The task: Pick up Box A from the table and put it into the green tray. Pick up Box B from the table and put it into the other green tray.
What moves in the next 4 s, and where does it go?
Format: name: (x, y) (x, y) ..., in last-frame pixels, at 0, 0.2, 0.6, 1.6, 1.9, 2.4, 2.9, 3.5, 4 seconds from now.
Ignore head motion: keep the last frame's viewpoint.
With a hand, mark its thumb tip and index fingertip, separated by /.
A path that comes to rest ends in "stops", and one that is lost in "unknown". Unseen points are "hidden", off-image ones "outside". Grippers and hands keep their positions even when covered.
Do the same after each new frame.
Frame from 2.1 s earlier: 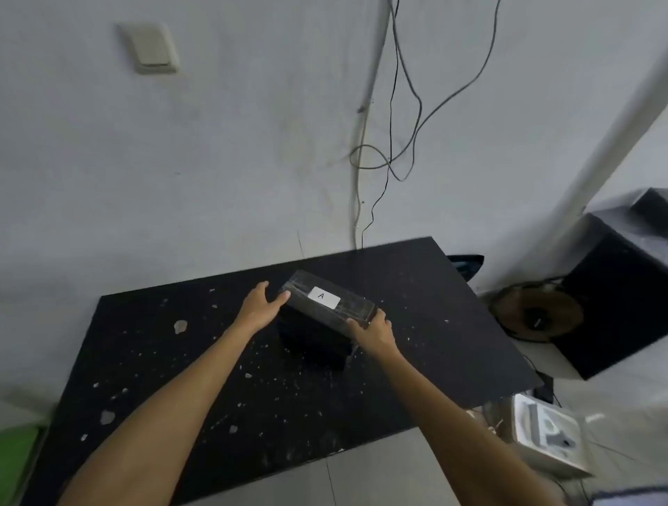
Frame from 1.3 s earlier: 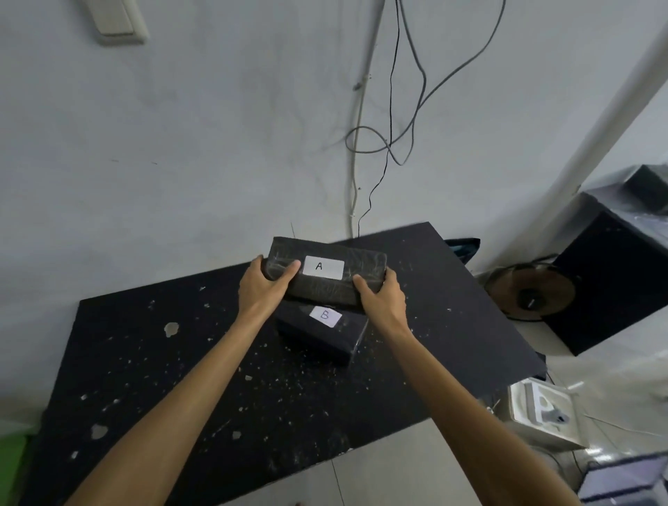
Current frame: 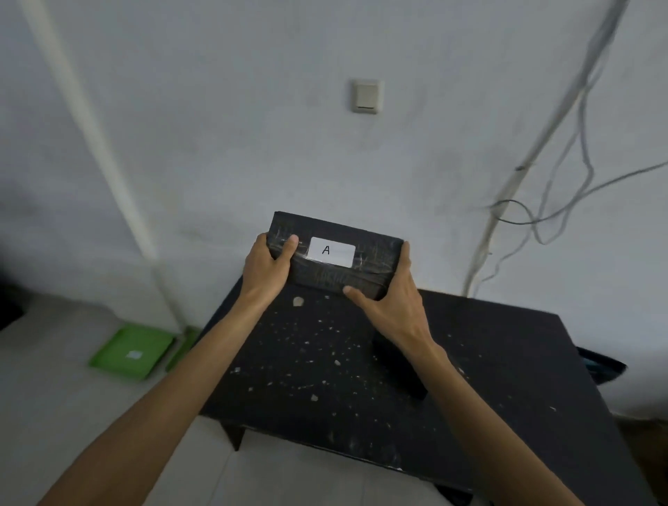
black box labeled A: (334, 256) (254, 260) (109, 251) (144, 280) (182, 317) (201, 350) stops
left hand: (294, 234)/(284, 239) (208, 237)/(201, 243) (77, 280)/(60, 244) (123, 273)/(124, 270) (163, 317)/(164, 313) (184, 352)/(184, 349) (183, 356)/(181, 349) (159, 277)/(163, 276) (205, 280)/(221, 274)
right hand: (343, 287)/(407, 237) (259, 301)/(313, 236) (125, 282)/(167, 235) (152, 285)/(177, 283) (186, 318)/(203, 318) (206, 353)/(217, 351) (204, 355)/(215, 352) (173, 272)/(182, 274) (197, 327)/(218, 330)

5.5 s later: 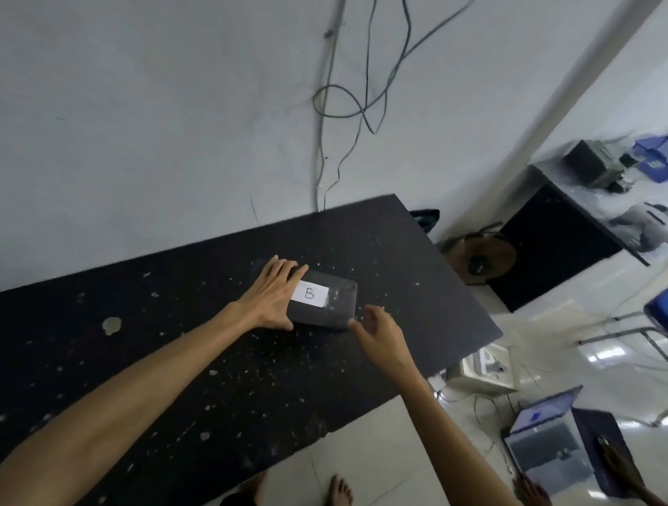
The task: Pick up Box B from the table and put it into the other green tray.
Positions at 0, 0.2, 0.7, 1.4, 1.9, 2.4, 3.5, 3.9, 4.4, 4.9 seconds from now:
black box labeled B: (311, 297) (324, 267) (320, 203) (300, 140) (212, 146) outside outside outside outside outside
left hand: (295, 328)/(302, 263) (321, 312)/(313, 232) (359, 215)/(285, 141) (325, 139)/(207, 69) (190, 166)/outside unknown
right hand: (349, 321)/(364, 306) (369, 269)/(400, 253) (418, 194)/(419, 172) (405, 138)/(407, 124) (301, 140)/(319, 119) outside outside outside outside outside

